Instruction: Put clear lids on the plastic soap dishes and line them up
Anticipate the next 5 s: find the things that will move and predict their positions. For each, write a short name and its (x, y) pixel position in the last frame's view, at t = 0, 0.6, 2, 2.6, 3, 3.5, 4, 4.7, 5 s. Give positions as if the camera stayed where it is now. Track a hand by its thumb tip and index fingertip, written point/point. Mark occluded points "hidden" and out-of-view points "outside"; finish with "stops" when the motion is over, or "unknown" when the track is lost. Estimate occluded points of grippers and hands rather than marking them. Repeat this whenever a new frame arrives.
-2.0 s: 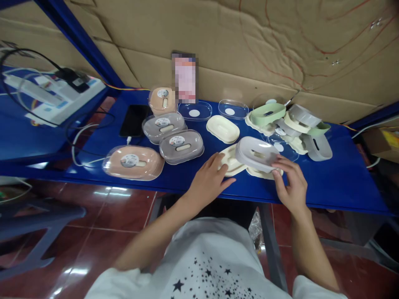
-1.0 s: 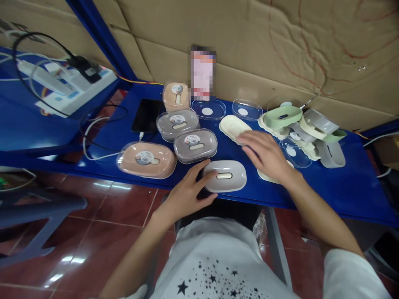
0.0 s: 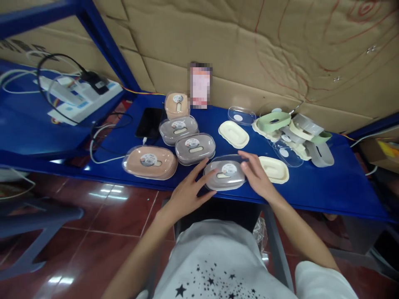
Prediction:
grey slotted soap dish insert: (225, 176) (220, 176) (225, 172) (232, 135) (230, 133) stops
clear lid with sticker: (215, 140) (221, 172) (225, 170) (232, 133) (230, 131) stops
cream soap dish base: (234, 134) (234, 134) (231, 133) (271, 149) (235, 177) (227, 175) (216, 171) hidden hidden
green slotted soap dish insert: (274, 121) (274, 121) (274, 121) (274, 121) (274, 121) (274, 120) (250, 166) (219, 174) (225, 176)
left hand: (212, 189)/(217, 169) (211, 190)/(214, 167) (221, 188)/(216, 171) (234, 151)/(230, 138) (231, 195)/(237, 183) (221, 188)/(224, 172) (216, 185)/(210, 166) (216, 193)/(216, 172) (222, 192)/(218, 174)

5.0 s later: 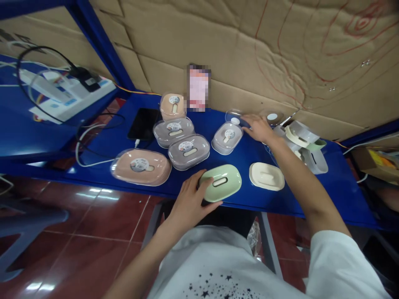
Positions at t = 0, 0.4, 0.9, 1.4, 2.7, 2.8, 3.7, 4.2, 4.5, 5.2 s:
green slotted soap dish insert: (221, 183) (218, 179) (219, 181) (221, 181) (226, 179) (226, 180) (231, 166) (222, 136) (217, 135) (219, 135)
clear lid with sticker: (238, 119) (250, 116) (252, 153) (254, 150) (230, 174) (227, 177) (231, 163) (222, 133) (217, 133) (219, 132)
cream soap dish base: (267, 176) (267, 176) (267, 176) (267, 176) (267, 176) (267, 176) (267, 176) (267, 176) (267, 176) (238, 181)
left hand: (217, 199)/(213, 181) (218, 194)/(211, 177) (217, 197)/(213, 178) (219, 197)/(216, 175) (218, 196)/(214, 166) (219, 197)/(214, 166) (214, 188)/(215, 165) (212, 186)/(216, 172) (212, 186)/(216, 174) (224, 205)/(228, 188)
right hand: (244, 126)/(240, 120) (266, 121)/(259, 124) (265, 142)/(259, 144) (229, 195)/(219, 176) (243, 191)/(233, 166) (235, 196)/(223, 174) (235, 178)/(229, 159) (231, 143)/(224, 130) (227, 143)/(223, 128) (249, 184)/(247, 163)

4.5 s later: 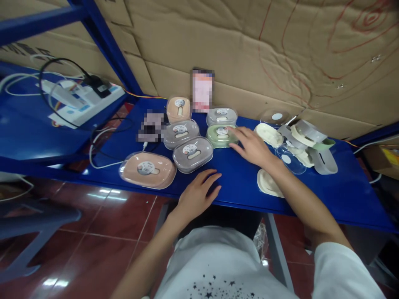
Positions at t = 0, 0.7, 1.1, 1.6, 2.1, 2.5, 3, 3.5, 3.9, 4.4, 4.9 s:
cream soap dish base: (269, 184) (242, 181) (228, 179) (229, 181) (224, 177) (227, 185) (221, 186) (224, 187) (223, 186) (225, 185) (227, 182)
clear lid with sticker: (290, 160) (290, 160) (290, 160) (290, 160) (283, 168) (273, 175) (224, 183) (226, 184) (227, 183) (235, 180) (281, 179)
cream soap dish base: (269, 135) (269, 135) (265, 135) (250, 160) (245, 161) stops
left hand: (218, 186)/(221, 174) (230, 205)/(234, 188) (216, 190)/(214, 185) (216, 192)/(214, 187) (215, 190)/(212, 188) (215, 198)/(218, 176) (218, 200)/(221, 173) (220, 201)/(223, 174) (219, 200)/(223, 174) (217, 199)/(221, 174) (216, 195)/(215, 188)
right hand: (232, 143)/(228, 128) (255, 185)/(253, 164) (262, 147)/(261, 136) (256, 176)/(253, 161) (272, 181)/(280, 167) (265, 191)/(276, 175) (232, 201)/(222, 187) (235, 202)/(226, 186) (237, 202)/(228, 188) (242, 200)/(237, 183) (291, 175)/(287, 162)

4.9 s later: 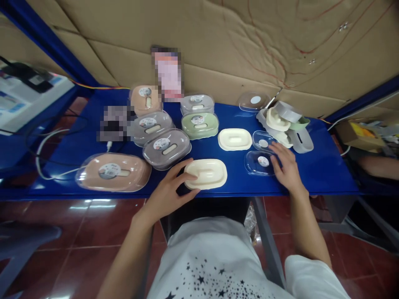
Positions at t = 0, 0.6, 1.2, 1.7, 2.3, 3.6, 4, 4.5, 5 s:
clear lid with sticker: (261, 163) (262, 163) (262, 163) (262, 163) (262, 163) (208, 171) (221, 149) (237, 131) (237, 131)
grey slotted soap dish insert: (287, 112) (288, 112) (227, 164) (207, 174) (208, 177) (207, 173) (221, 152) (237, 133) (237, 133)
cream soap dish base: (235, 140) (235, 140) (235, 140) (235, 140) (235, 140) (234, 138) (252, 169) (230, 173) (215, 171)
green slotted soap dish insert: (301, 123) (301, 123) (301, 123) (301, 123) (301, 123) (301, 123) (301, 123) (302, 125) (305, 132)
left hand: (197, 188)/(196, 181) (199, 187)/(197, 181) (198, 188)/(195, 163) (198, 190)/(202, 169) (198, 192)/(204, 174) (199, 191)/(200, 165) (222, 166)/(217, 146) (218, 188)/(220, 179) (201, 184)/(203, 178)
right hand: (271, 157)/(267, 145) (282, 118)/(293, 107) (237, 186)/(234, 176) (230, 186)/(214, 188) (225, 192)/(216, 185) (233, 160)/(230, 142) (252, 188)/(245, 174) (278, 124)/(283, 116) (319, 136)/(316, 130)

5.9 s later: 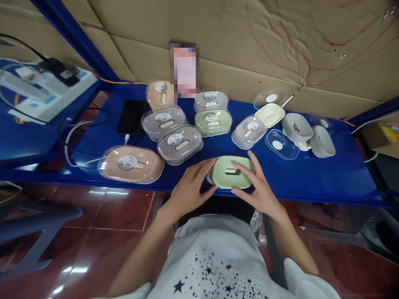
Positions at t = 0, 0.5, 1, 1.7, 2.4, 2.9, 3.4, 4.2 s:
clear lid with sticker: (249, 130) (249, 131) (250, 129) (244, 107) stops
grey slotted soap dish insert: (249, 133) (248, 133) (249, 131) (244, 110) stops
green slotted soap dish insert: (233, 172) (222, 172) (223, 167) (224, 167) (228, 173) (230, 174) (225, 175) (232, 176)
clear lid with sticker: (282, 145) (282, 145) (282, 145) (282, 145) (298, 153) (291, 164) (227, 171) (232, 173)
cream soap dish base: (270, 115) (270, 115) (270, 115) (271, 122) (262, 146) stops
left hand: (214, 185)/(216, 159) (216, 186)/(218, 170) (212, 180)/(215, 173) (212, 181)/(217, 173) (215, 185)/(217, 173) (215, 187)/(218, 172) (215, 187)/(215, 161) (216, 187)/(221, 166)
right hand: (233, 187)/(235, 163) (242, 159)/(240, 139) (250, 144)/(245, 131) (259, 131)/(265, 123) (280, 145)/(278, 137) (303, 170)/(297, 159) (230, 177)/(222, 161) (239, 186)/(235, 158)

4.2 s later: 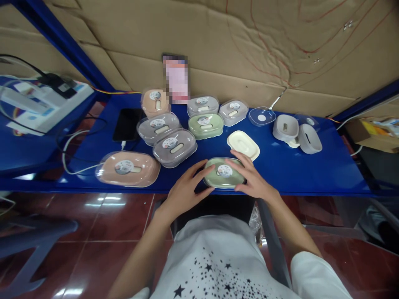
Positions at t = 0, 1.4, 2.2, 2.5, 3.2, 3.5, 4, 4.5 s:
green slotted soap dish insert: (224, 174) (252, 131) stops
clear lid with sticker: (224, 171) (253, 128) stops
cream soap dish base: (244, 145) (225, 171) hidden hidden hidden hidden hidden hidden
grey slotted soap dish insert: (286, 128) (249, 164) (220, 171) (221, 172) (224, 172) (231, 173) (227, 169) (224, 165)
clear lid with sticker: (262, 116) (262, 116) (262, 115) (289, 110) (225, 169) (231, 169) (228, 166) (225, 164)
left hand: (211, 186)/(214, 166) (216, 191)/(222, 180) (211, 185)/(215, 172) (211, 186)/(214, 164) (215, 187)/(216, 173) (219, 189)/(223, 171) (217, 185)/(225, 168) (214, 183)/(214, 159)
right hand: (232, 184)/(227, 157) (257, 186)/(253, 172) (272, 120)/(270, 121) (302, 113)/(295, 114) (229, 191)/(223, 167) (239, 188)/(230, 169) (238, 186)/(231, 170) (234, 183)/(224, 166)

